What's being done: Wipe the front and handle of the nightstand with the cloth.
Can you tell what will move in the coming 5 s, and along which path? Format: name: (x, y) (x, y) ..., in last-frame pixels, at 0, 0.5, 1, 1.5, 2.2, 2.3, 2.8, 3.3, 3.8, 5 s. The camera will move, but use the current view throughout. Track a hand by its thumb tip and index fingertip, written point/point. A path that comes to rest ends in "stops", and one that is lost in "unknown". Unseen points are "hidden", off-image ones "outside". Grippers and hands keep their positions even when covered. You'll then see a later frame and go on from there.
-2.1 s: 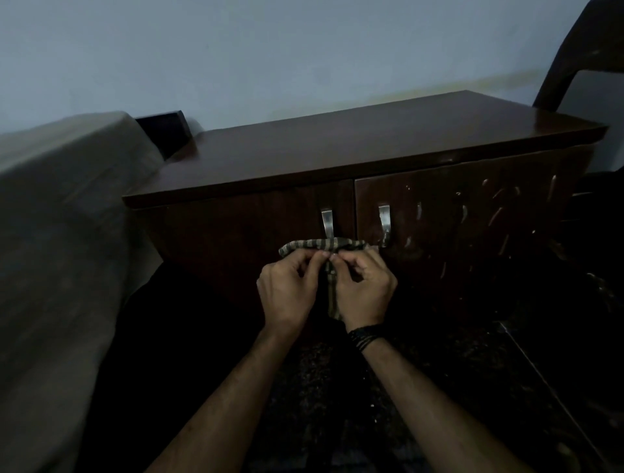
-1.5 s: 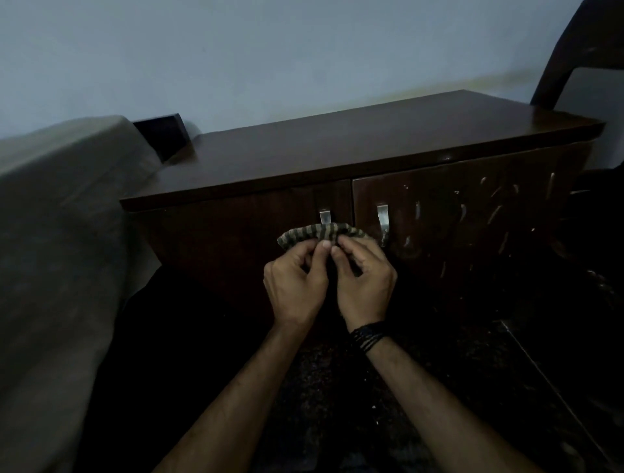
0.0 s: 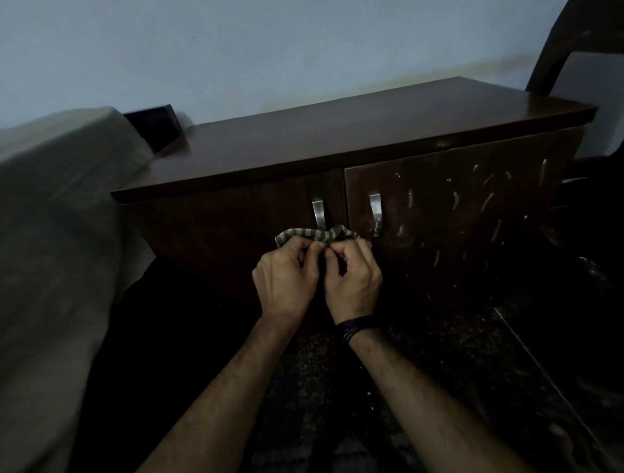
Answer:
striped cleaning cloth: (321, 237) (326, 253) (365, 194) (374, 214) (367, 199) (367, 200) (367, 193) (371, 217) (368, 202) (369, 229)
left hand: (317, 239)/(315, 247) (329, 260)/(328, 262) (361, 211)/(362, 201) (375, 216)/(379, 222) (369, 200)/(375, 213) (371, 204)/(379, 216) (366, 194)/(370, 210) (370, 222)/(372, 223) (369, 204)/(370, 213) (367, 234)/(368, 231)
right hand: (330, 249)/(333, 252) (342, 265)/(344, 265) (376, 204)/(382, 196) (381, 233)/(389, 217) (378, 207)/(385, 201) (379, 210)/(386, 204) (378, 193)/(384, 194) (381, 225)/(387, 220) (380, 204)/(386, 206) (383, 234)/(387, 230)

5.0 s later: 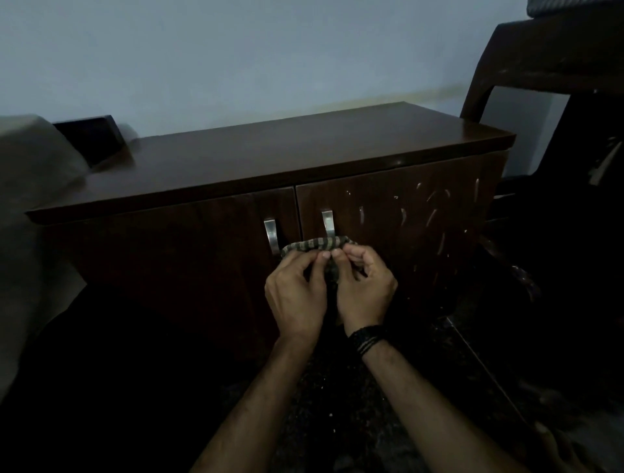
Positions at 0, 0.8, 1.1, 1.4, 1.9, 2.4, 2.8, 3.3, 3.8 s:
striped cleaning cloth: (324, 246) (328, 213) (331, 197) (340, 199) (360, 191) (394, 214) (411, 198) (441, 191) (445, 232)
left hand: (321, 251)/(323, 249) (320, 245)/(314, 221) (335, 242)/(318, 202) (354, 258)/(325, 208) (385, 245)/(338, 192) (418, 270)/(379, 215) (430, 257)/(400, 196) (453, 242)/(434, 180) (444, 284)/(436, 225)
right hand: (338, 250)/(342, 246) (324, 245)/(344, 210) (319, 233)/(340, 187) (326, 235)/(344, 181) (345, 215)/(359, 169) (376, 240)/(401, 198) (390, 224)/(427, 183) (417, 212)/(462, 176) (426, 249)/(462, 220)

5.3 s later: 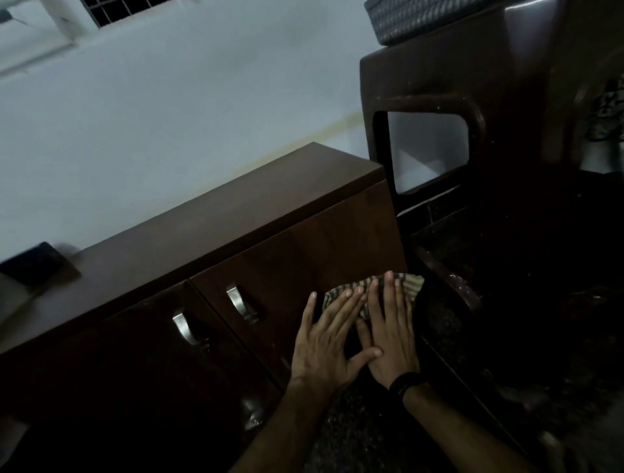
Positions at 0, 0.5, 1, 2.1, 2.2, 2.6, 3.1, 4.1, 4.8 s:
striped cleaning cloth: (369, 295) (356, 308) (318, 329) (277, 362) (274, 360) (241, 357) (197, 386) (126, 428) (121, 439)
left hand: (379, 344)/(357, 293) (350, 362)/(338, 320) (298, 327)/(308, 359) (258, 359)/(274, 378) (249, 355)/(267, 381) (220, 352)/(237, 375) (174, 389)/(196, 422) (110, 445)/(153, 447) (106, 466)/(138, 459)
right hand: (360, 317)/(375, 279) (366, 311)/(375, 318) (322, 321)/(333, 327) (276, 350)/(303, 369) (271, 348)/(292, 367) (240, 341)/(255, 362) (193, 373)/(220, 386) (111, 433)/(147, 440) (95, 463)/(122, 455)

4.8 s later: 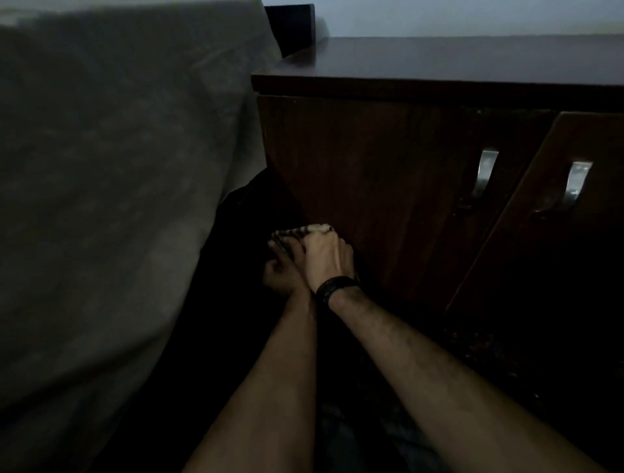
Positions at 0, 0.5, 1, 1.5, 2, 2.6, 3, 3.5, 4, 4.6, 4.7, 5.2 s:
striped cleaning cloth: (295, 234) (346, 279) (298, 216) (333, 274) (431, 218) (466, 274) (491, 302) outside outside outside outside outside
left hand: (273, 245)/(291, 257) (329, 286)/(351, 299) (270, 226)/(285, 235) (313, 272)/(334, 283) (410, 206)/(409, 232) (460, 259)/(445, 276) (481, 290)/(471, 315) outside/(623, 339) outside/(597, 352) outside outside outside
right hand: (283, 237)/(293, 246) (347, 280)/(356, 293) (297, 214)/(311, 234) (337, 269)/(340, 278) (448, 214)/(436, 244) (473, 280)/(461, 305) (503, 304)/(488, 321) outside outside outside outside outside

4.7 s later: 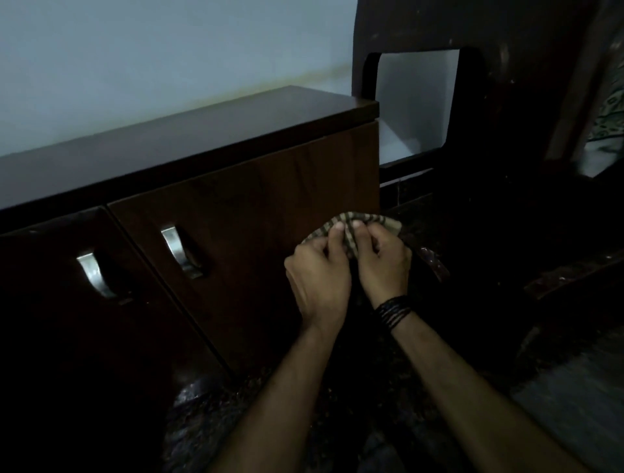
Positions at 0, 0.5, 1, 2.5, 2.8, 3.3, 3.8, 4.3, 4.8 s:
striped cleaning cloth: (349, 227) (307, 258) (194, 312) (192, 330) (207, 279) (206, 280) (180, 258) (178, 248) (182, 261)
left hand: (336, 220)/(344, 256) (295, 252)/(298, 294) (174, 317)/(194, 337) (167, 327)/(187, 341) (194, 283)/(195, 295) (195, 296)/(166, 276) (168, 279)/(154, 247) (176, 276)/(143, 243) (174, 284)/(140, 251)
right hand: (358, 222)/(359, 251) (317, 252)/(325, 283) (191, 301)/(205, 322) (199, 316)/(218, 352) (214, 277)/(243, 270) (230, 275)/(243, 257) (184, 284)/(212, 235) (191, 272)/(222, 211) (195, 279)/(222, 218)

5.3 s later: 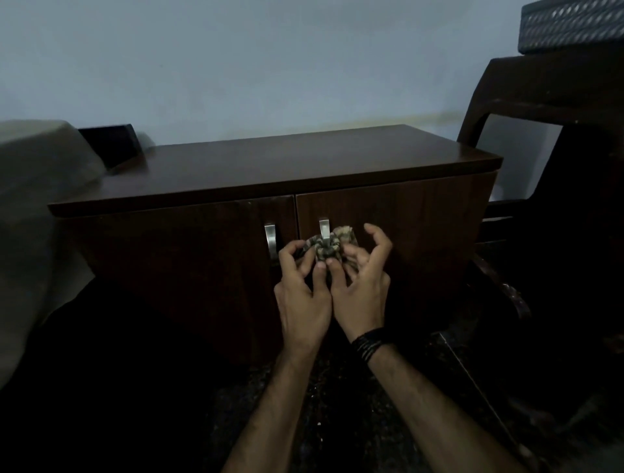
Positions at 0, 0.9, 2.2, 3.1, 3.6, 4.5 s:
striped cleaning cloth: (329, 245) (318, 241) (266, 226) (266, 236) (260, 218) (227, 227)
left hand: (321, 263)/(305, 242) (307, 260)/(295, 260) (262, 245)/(252, 252) (264, 249)/(250, 262) (257, 236)/(238, 251) (233, 258)/(238, 263)
right hand: (332, 260)/(367, 223) (324, 253)/(357, 214) (271, 237)/(302, 187) (277, 241)/(305, 205) (271, 227)/(290, 190) (238, 215)/(234, 204)

